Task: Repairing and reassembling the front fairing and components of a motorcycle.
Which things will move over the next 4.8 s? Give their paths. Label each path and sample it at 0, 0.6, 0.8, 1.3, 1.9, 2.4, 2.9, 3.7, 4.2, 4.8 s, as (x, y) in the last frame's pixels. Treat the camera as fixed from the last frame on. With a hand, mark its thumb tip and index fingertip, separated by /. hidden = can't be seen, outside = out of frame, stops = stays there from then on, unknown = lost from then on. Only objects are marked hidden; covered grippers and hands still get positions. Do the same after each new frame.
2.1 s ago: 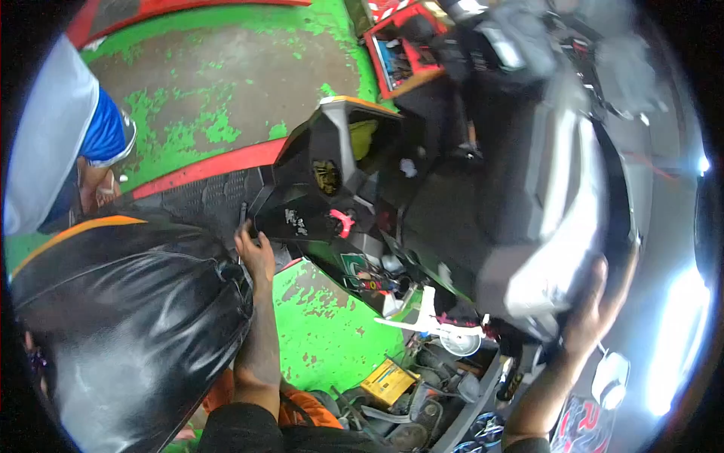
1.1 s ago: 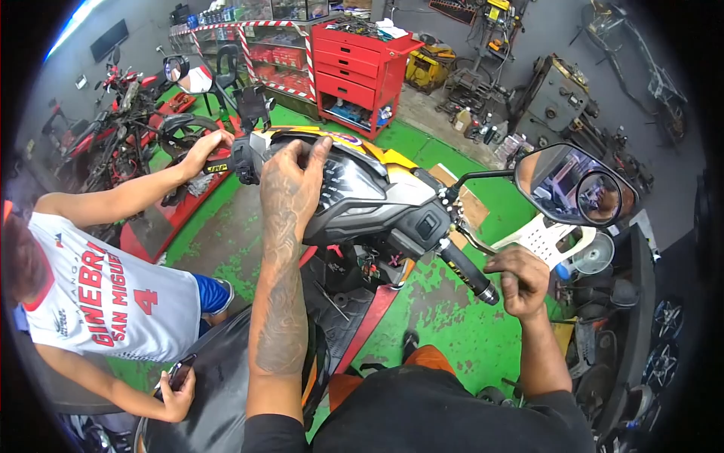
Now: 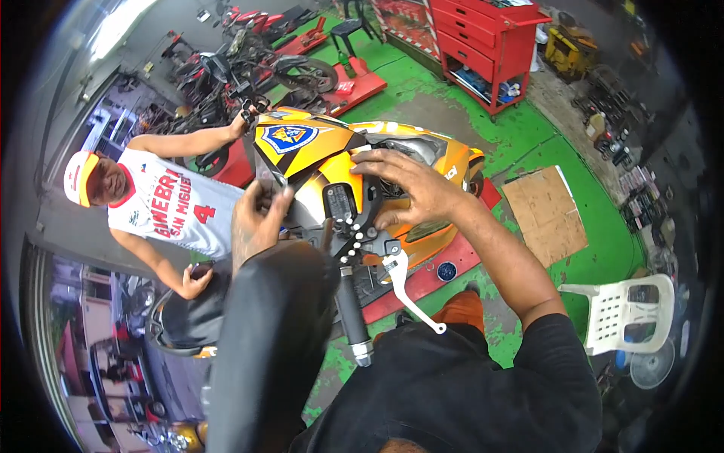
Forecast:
orange scooter handlebar assembly: (311, 164) (291, 188) (292, 179) (279, 184) (284, 178) (279, 183) (271, 182) (265, 176) (269, 174) (261, 171)
left hand: (286, 196)/(278, 192) (276, 185)/(264, 197) (276, 176)/(262, 193) (248, 180)/(250, 185) (241, 180)/(241, 188) (207, 193)/(202, 195) (196, 209)/(185, 191) (192, 203)/(176, 191) (194, 196)/(191, 191) (190, 211)/(170, 210)
right hand: (380, 231)/(357, 172) (365, 178)/(343, 143) (374, 174)/(363, 171) (348, 183)/(324, 212) (362, 147)/(353, 166) (330, 133)/(321, 155) (330, 139)/(327, 160) (349, 173)/(349, 191) (337, 188)/(328, 195) (370, 179)/(366, 175)

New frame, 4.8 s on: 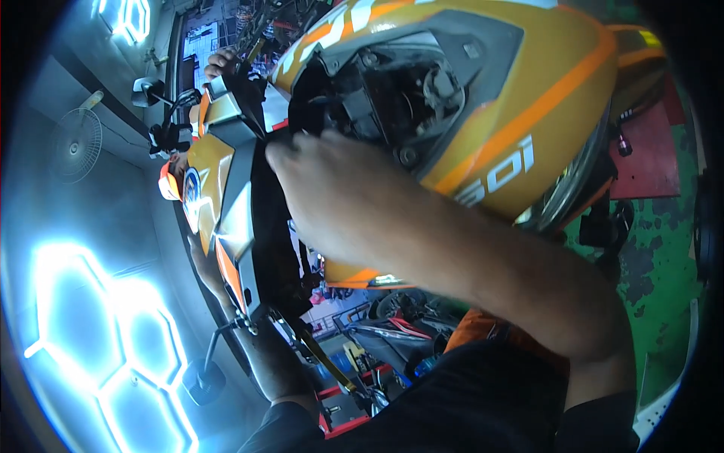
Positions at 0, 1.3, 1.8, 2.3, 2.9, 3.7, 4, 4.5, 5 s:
orange scooter handlebar assembly: (226, 187) (266, 178) (266, 178) (266, 178) (266, 178) (266, 178) (266, 178) (266, 178) (292, 202)
long black-handled screwdriver: hidden hidden hidden hidden (527, 354) (546, 46) hidden hidden outside
left hand: (206, 236)/(201, 229) (375, 261)/(384, 255) (487, 171)/(484, 164) (480, 216)/(478, 215) (501, 340)/(519, 342) (588, 22)/(528, 55) unknown
right hand: (312, 192)/(313, 175) (365, 202)/(370, 179) unknown

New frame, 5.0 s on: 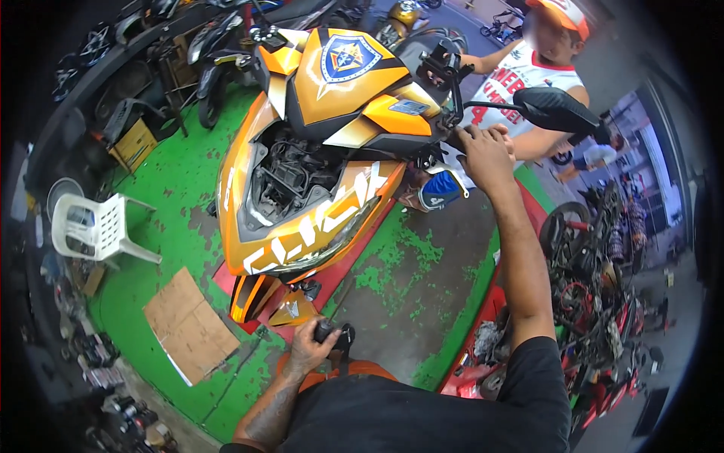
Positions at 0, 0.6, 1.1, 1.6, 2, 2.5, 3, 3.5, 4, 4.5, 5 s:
orange scooter handlebar assembly: (339, 91) (370, 84) (343, 95) (312, 73) (321, 29) (319, 25) (342, 36) (346, 31) (339, 68) (332, 78) (344, 90)
long black-handled screwdriver: (325, 330) (350, 321) (389, 282) (381, 238) (365, 236) (354, 252) (340, 235) (321, 218) (306, 211) (247, 178) (233, 143)
left hand: (338, 331)/(326, 324) (360, 326)/(348, 319) (399, 281)/(387, 280) (391, 241)/(377, 231) (374, 244)/(362, 237) (359, 250)/(351, 246) (346, 240)/(332, 234) (326, 228)/(307, 219) (315, 219)/(293, 209) (255, 192)/(232, 180) (250, 151)/(233, 137)
right hand: (464, 149)/(461, 131) (463, 125)/(461, 122) (441, 114)/(435, 106) (430, 102)/(432, 92) (421, 87)/(430, 76) (425, 93)/(431, 75) (443, 97)/(449, 82) (460, 86)/(459, 76) (460, 122)/(465, 112) (426, 147)/(438, 127) (538, 144)/(533, 104)

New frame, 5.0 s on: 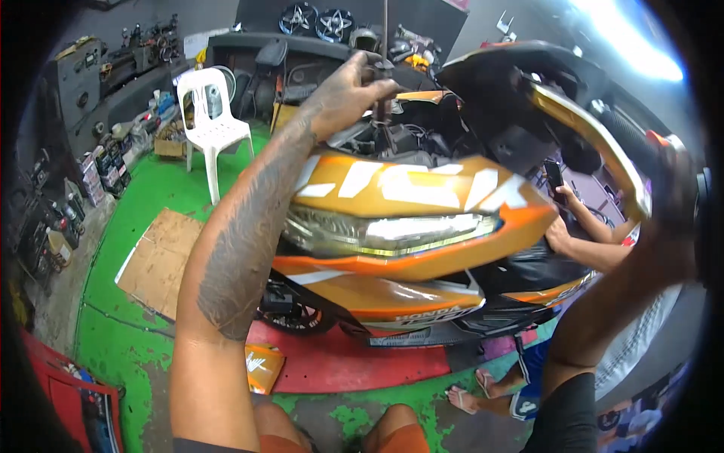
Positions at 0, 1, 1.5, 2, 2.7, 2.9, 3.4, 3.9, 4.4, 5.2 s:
orange scooter handlebar assembly: (526, 96) hidden hidden hidden hidden hidden hidden hidden (507, 85) (507, 85)
long black-handled screwdriver: (385, 68) (205, 345) (169, 323) (220, 374) (313, 435) (341, 425) (329, 424) (331, 426) outside outside
left hand: (393, 85)/(388, 70) (172, 366)/(173, 350) (124, 438)/(133, 436) unknown

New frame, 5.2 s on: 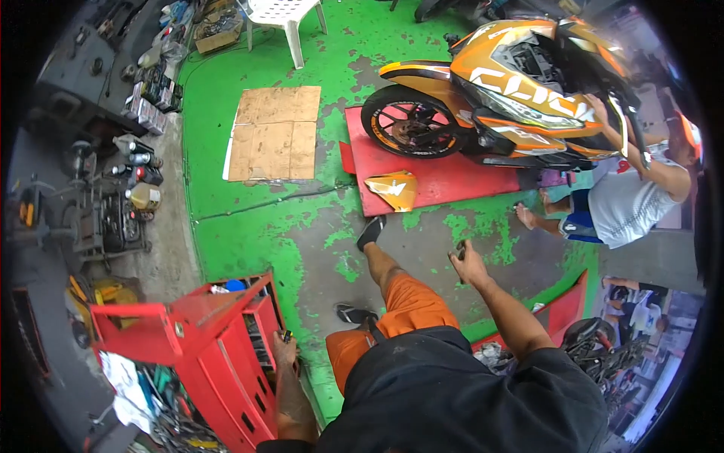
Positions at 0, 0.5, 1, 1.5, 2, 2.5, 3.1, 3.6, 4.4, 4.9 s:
long black-handled screwdriver: (460, 250) (371, 173) (354, 156) (397, 92) hidden hidden hidden hidden hidden hidden
small yellow and black screwdriver: (286, 336) (269, 313) (225, 230) (368, 98) (577, 64) (580, 69) (583, 70) stops
left hand: (294, 334)/(288, 333) (276, 311)/(275, 307) (233, 230)/(232, 232) (367, 97)/(367, 100) (574, 66)/(571, 65) (581, 71)/(579, 70) (582, 72)/(580, 65) (587, 69)/(585, 72) (588, 66)/(589, 73) (588, 67)/(585, 67)
right hand: (453, 254)/(463, 249) (372, 168)/(373, 168) (358, 155)/(362, 152) (418, 121)/(418, 125) (588, 73)/(585, 75) (591, 67)/(587, 66) (594, 70)/(590, 68) (595, 82)/(593, 82) (591, 80)/(590, 80) (573, 77)/(573, 74)

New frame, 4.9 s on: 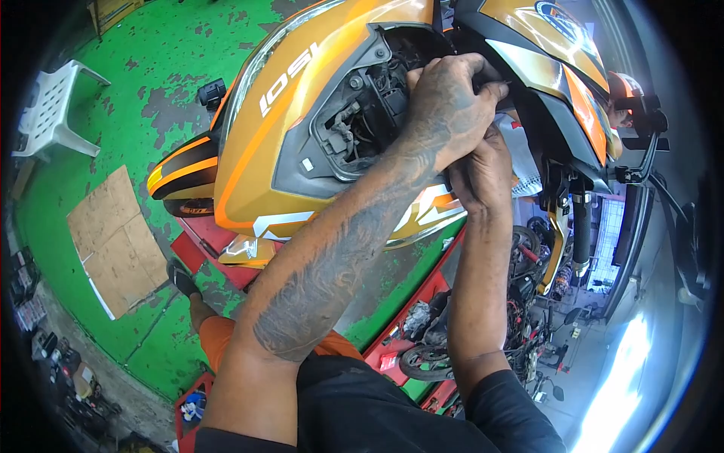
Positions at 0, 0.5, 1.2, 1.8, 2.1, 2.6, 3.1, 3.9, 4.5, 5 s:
small yellow and black screwdriver: (493, 86) (492, 76) (500, 83) (496, 85) (498, 82) (498, 86) (496, 88) (488, 90) (470, 88) (217, 221)
left hand: (498, 89)/(487, 77) (501, 86)/(487, 74) (505, 90)/(497, 78) (500, 92)/(492, 78) (497, 90)/(491, 71) (505, 92)/(488, 81) (498, 90)/(487, 78) (491, 97)/(482, 91) (468, 93)/(462, 102) (239, 219)/(238, 228)
right hand: (458, 118)/(454, 95) (457, 112)/(455, 95) (460, 103)/(469, 88) (465, 88)/(468, 84) (464, 109)/(461, 94) (464, 96)/(470, 88) (460, 102)/(471, 96) (487, 126)/(493, 112) (482, 90)/(470, 75) (471, 81)/(468, 71)

